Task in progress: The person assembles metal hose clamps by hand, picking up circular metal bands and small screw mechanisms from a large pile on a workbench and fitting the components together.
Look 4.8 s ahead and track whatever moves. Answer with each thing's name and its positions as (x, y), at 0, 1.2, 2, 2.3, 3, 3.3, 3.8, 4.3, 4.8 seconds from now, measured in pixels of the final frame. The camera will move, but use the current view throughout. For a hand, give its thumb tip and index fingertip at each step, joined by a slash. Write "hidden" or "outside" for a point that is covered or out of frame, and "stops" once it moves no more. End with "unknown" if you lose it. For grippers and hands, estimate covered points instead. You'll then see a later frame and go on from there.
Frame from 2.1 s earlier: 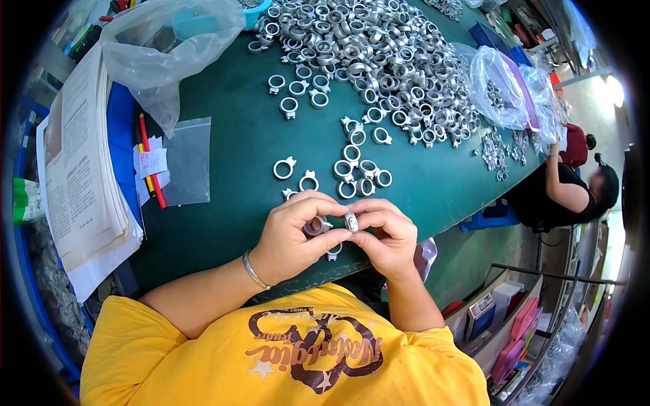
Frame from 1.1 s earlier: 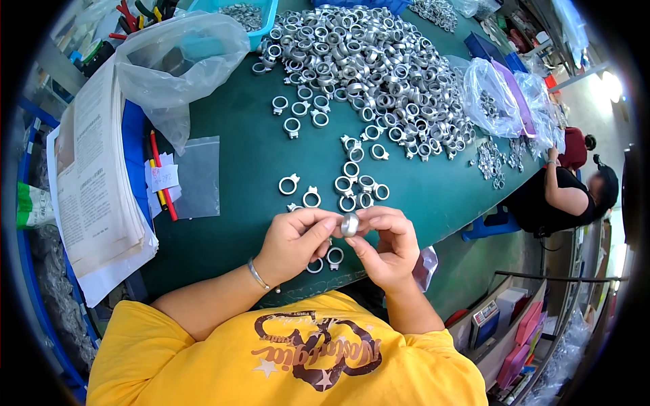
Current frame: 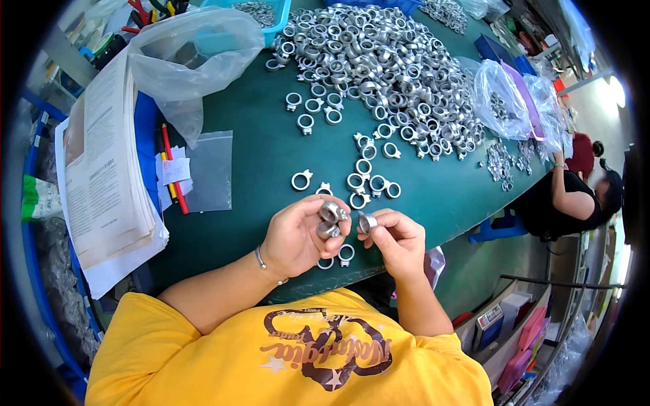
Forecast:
metal clamp ring: (366, 222) (361, 225) (386, 221) (385, 226) (383, 238) (382, 243) hidden hidden hidden
metal clamp ring: (393, 190) (393, 190) (393, 190) (391, 190) (364, 225) (363, 228) (373, 226) (400, 197) (392, 239)
metal clamp ring: (378, 183) (378, 183) (378, 183) (378, 183) (378, 183) (378, 183) (378, 183) (373, 186) (361, 217)
left hand: (317, 200)/(344, 207) (355, 241)/(355, 231) (346, 231)/(344, 216) (345, 226)/(343, 218) (357, 240)/(356, 232) (357, 241)/(355, 233) (352, 234)/(346, 228) (350, 228)/(344, 222) (355, 232)/(354, 222)
right hand: (371, 231)/(368, 225) (368, 229)/(371, 223) (397, 227)/(397, 207) (391, 203)/(395, 193) (366, 235)/(368, 232) (382, 215)/(366, 218) (385, 235)/(374, 210) (380, 190)/(381, 189) (366, 224)/(368, 217)

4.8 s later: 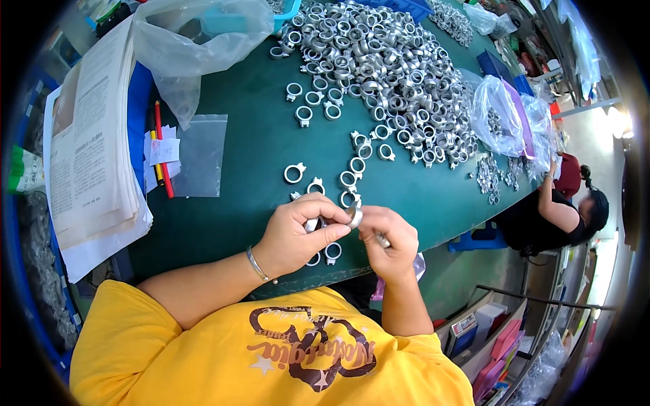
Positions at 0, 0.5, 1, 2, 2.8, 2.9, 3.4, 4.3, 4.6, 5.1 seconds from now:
bunch of metal clamp rings: (313, 224) (314, 228) (310, 222) (321, 230) (316, 223) (308, 216) (311, 216) (319, 230) (319, 226) (310, 209)
metal clamp ring: (354, 216) (357, 223) (349, 215) (325, 229) (320, 220) (311, 213) hidden hidden hidden hidden
metal clamp ring: (348, 199) (348, 199) (348, 199) (352, 221) (358, 227) (387, 217) hidden hidden hidden hidden
metal clamp ring: (348, 179) (348, 179) (348, 179) (348, 179) (348, 179) (348, 179) (346, 194) (353, 215) (355, 216) (332, 210)
left hand: (345, 231)/(345, 220) (344, 232)/(347, 225) (339, 224)/(340, 220) (345, 237)/(342, 228) (337, 230)/(337, 221) (330, 223)/(325, 214) (338, 219)/(333, 212) (342, 235)/(344, 226) (342, 232)/(343, 221) (324, 215)/(337, 201)
right hand: (357, 224)/(360, 216) (348, 235)/(358, 212) (357, 225)/(366, 209) (364, 218)/(365, 207) (369, 229)/(361, 214) (396, 216)/(390, 202) (347, 206)/(350, 199) (349, 233)/(353, 208) (350, 230)/(360, 205) (375, 200)/(377, 196)

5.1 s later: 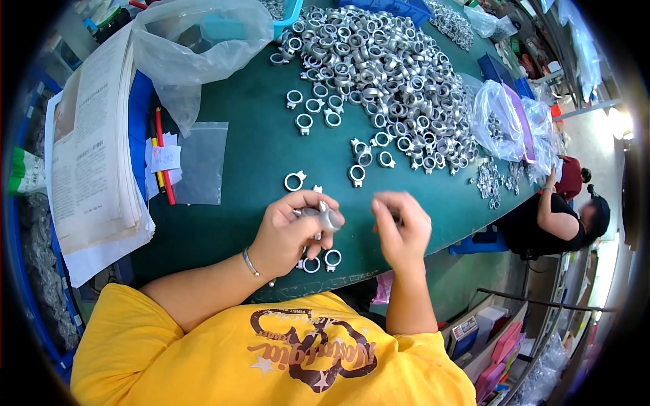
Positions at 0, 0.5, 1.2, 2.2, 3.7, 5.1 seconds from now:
bunch of metal clamp rings: (309, 217) (308, 222) (316, 235) (311, 249) hidden hidden
metal clamp ring: (357, 174) (356, 201) (350, 221) hidden hidden hidden
metal clamp ring: (332, 258) (332, 258) (332, 258) (332, 258) (332, 258) (349, 256)
left hand: (323, 223)/(336, 209) (334, 227)/(335, 220) (336, 240)/(342, 231) (332, 236)/(332, 229) (299, 266)/(300, 255) (335, 254)/(342, 241)
right hand: (373, 207)/(376, 203) (354, 215)/(357, 208) (344, 239)/(350, 211) (333, 203)/(309, 205) (354, 258)/(353, 256) (354, 259)/(348, 253)

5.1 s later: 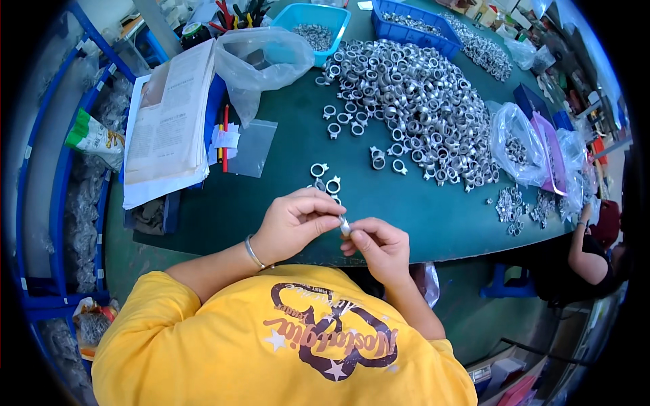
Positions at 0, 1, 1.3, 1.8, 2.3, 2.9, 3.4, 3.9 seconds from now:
metal clamp ring: (344, 226) (331, 219) (289, 221) hidden hidden hidden hidden hidden
metal clamp ring: (335, 200) (335, 200) (335, 200) (337, 219) (329, 219) (329, 217) (334, 215) (335, 213)
left hand: (334, 222)/(341, 212) (325, 207)/(338, 209) (308, 201)/(312, 206) (323, 218)/(325, 220) (324, 230)/(325, 224) (324, 229)/(326, 221) (328, 224)/(332, 223) (327, 222)/(329, 217)
right hand: (351, 234)/(347, 228) (341, 238)/(339, 235) (350, 201)/(355, 204) (344, 211)/(340, 215) (347, 208)/(334, 208) (341, 215)/(337, 208) (343, 220)/(347, 217) (341, 223)/(347, 218)

